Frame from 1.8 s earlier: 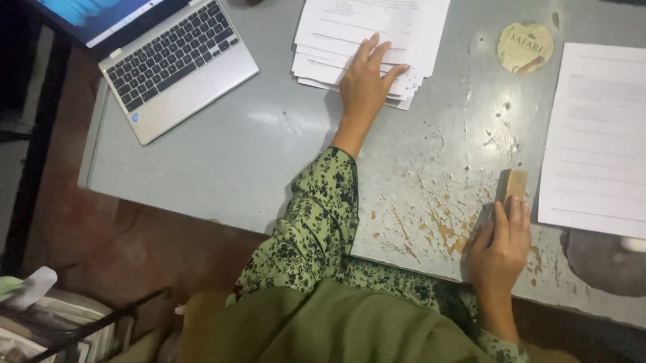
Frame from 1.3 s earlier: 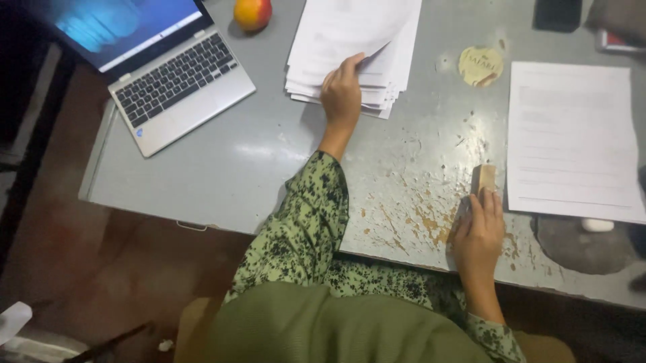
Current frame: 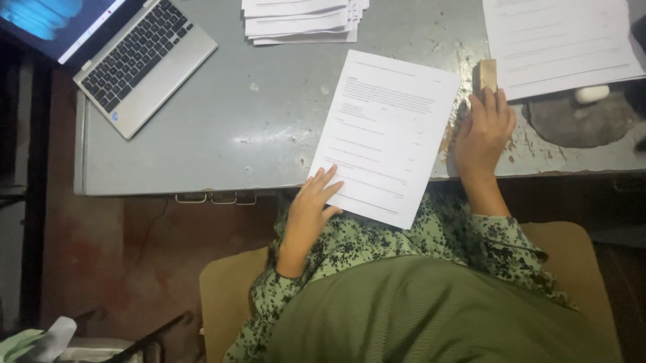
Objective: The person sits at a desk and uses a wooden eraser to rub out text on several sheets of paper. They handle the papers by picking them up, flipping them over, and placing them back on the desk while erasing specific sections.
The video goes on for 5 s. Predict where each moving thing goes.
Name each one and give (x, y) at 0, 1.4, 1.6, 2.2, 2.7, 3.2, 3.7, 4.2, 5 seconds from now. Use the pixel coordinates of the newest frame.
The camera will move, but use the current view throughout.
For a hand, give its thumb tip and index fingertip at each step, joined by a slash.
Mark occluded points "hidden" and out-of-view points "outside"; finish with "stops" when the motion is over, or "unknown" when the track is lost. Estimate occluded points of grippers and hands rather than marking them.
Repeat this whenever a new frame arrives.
folded printed paper booklet: (384, 138) (330, 130) (329, 133) (329, 138) stops
left hand: (340, 214)/(344, 185) (292, 180)/(281, 182) (300, 188)/(276, 186) (310, 215)/(308, 207) (315, 213)/(315, 207) (317, 214)/(314, 203) stops
right hand: (471, 115)/(469, 99) (373, 205)/(372, 158) (345, 235)/(342, 190) (344, 219)/(341, 190) (332, 218)/(333, 185) (321, 213)/(329, 183) (322, 214)/(330, 183) (322, 215)/(330, 183) (390, 212)/(376, 193)

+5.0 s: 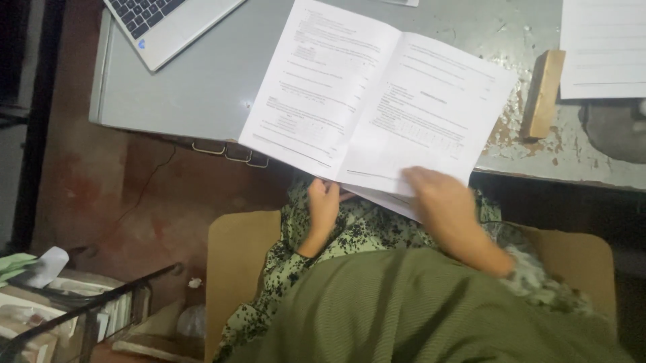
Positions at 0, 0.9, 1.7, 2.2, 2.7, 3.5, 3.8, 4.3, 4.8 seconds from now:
folded printed paper booklet: (370, 107) (469, 19) outside outside (416, 105) (411, 121) (426, 124) (374, 100) (387, 103)
open printed double-page sheet: hidden (394, 137) (394, 124) (407, 122) (260, 247) (241, 263) (240, 270) (233, 276) (244, 254)
left hand: (337, 184)/(337, 173) (419, 99)/(434, 88) (423, 57)/(434, 39) (426, 40)/(440, 42) (142, 224)/(160, 229) (113, 248)/(137, 246) (97, 262)/(129, 263) (97, 268)/(122, 268) (111, 198)/(138, 194)
right hand: (416, 195)/(407, 173) outside outside outside (577, 162)/(569, 138) (514, 179)/(517, 171) (512, 167)/(494, 135) (400, 182)/(367, 152) (432, 167)/(401, 142)

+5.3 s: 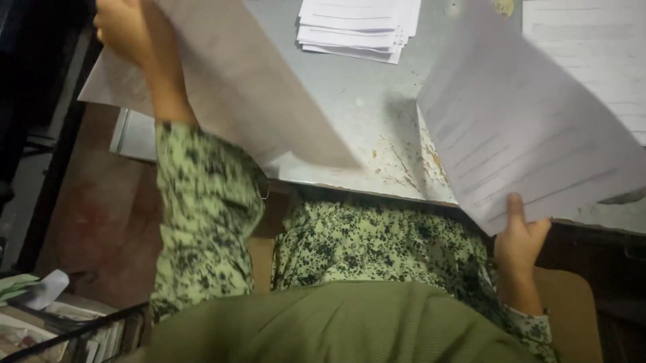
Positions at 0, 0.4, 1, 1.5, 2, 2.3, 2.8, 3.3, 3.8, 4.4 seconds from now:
wooden eraser block: (507, 129) (507, 129) (507, 129) (507, 129) (560, 172) (536, 185) (512, 211) (503, 223) (458, 216) (431, 142)
folded printed paper booklet: (520, 126) (450, 144) (427, 144) (427, 126) (427, 122) (428, 142) (421, 152) (413, 159) (388, 113) (371, 117)
open printed double-page sheet: (222, 81) (226, 78) (232, 88) (231, 97) stops
left hand: (130, 5)/(138, 8) (174, 15)/(180, 9) (265, 86)/(263, 49) (381, 157)/(376, 128) (384, 153)/(379, 121) (385, 175)/(380, 142) (367, 173)/(365, 153) (336, 180)/(333, 175) (300, 131)/(294, 125) (318, 125)/(321, 109)
right hand: (513, 197)/(520, 216) (451, 204)/(455, 187) (452, 199)/(470, 182) (507, 156)/(522, 133) (561, 201)/(578, 173) (523, 199)/(518, 209) (468, 218)/(491, 218) (457, 222)/(481, 224) (419, 201)/(432, 210) (430, 157)/(438, 128)

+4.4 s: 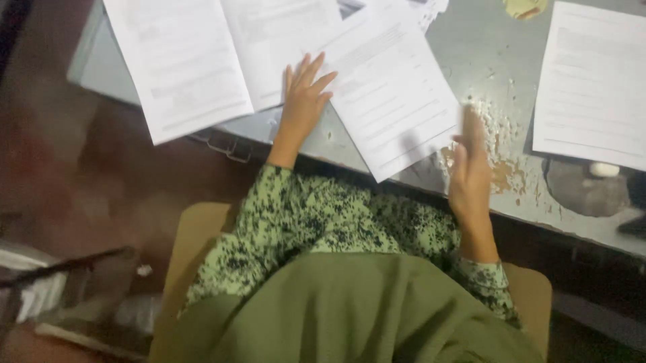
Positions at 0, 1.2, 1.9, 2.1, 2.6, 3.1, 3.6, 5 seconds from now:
wooden eraser block: (471, 131) (361, 151) (327, 96) (352, 130) (353, 123) (413, 165) (376, 128) (379, 132)
folded printed paper booklet: (389, 93) hidden (398, 91) (396, 87) (395, 88) (401, 92) (410, 90) (417, 98)
right hand: (455, 146)/(468, 117) (421, 188)/(389, 168) (358, 123)/(338, 104) (394, 160)/(366, 140) (386, 152)/(360, 128) (440, 193)/(432, 167) (395, 155)/(380, 133) (397, 164)/(374, 142)

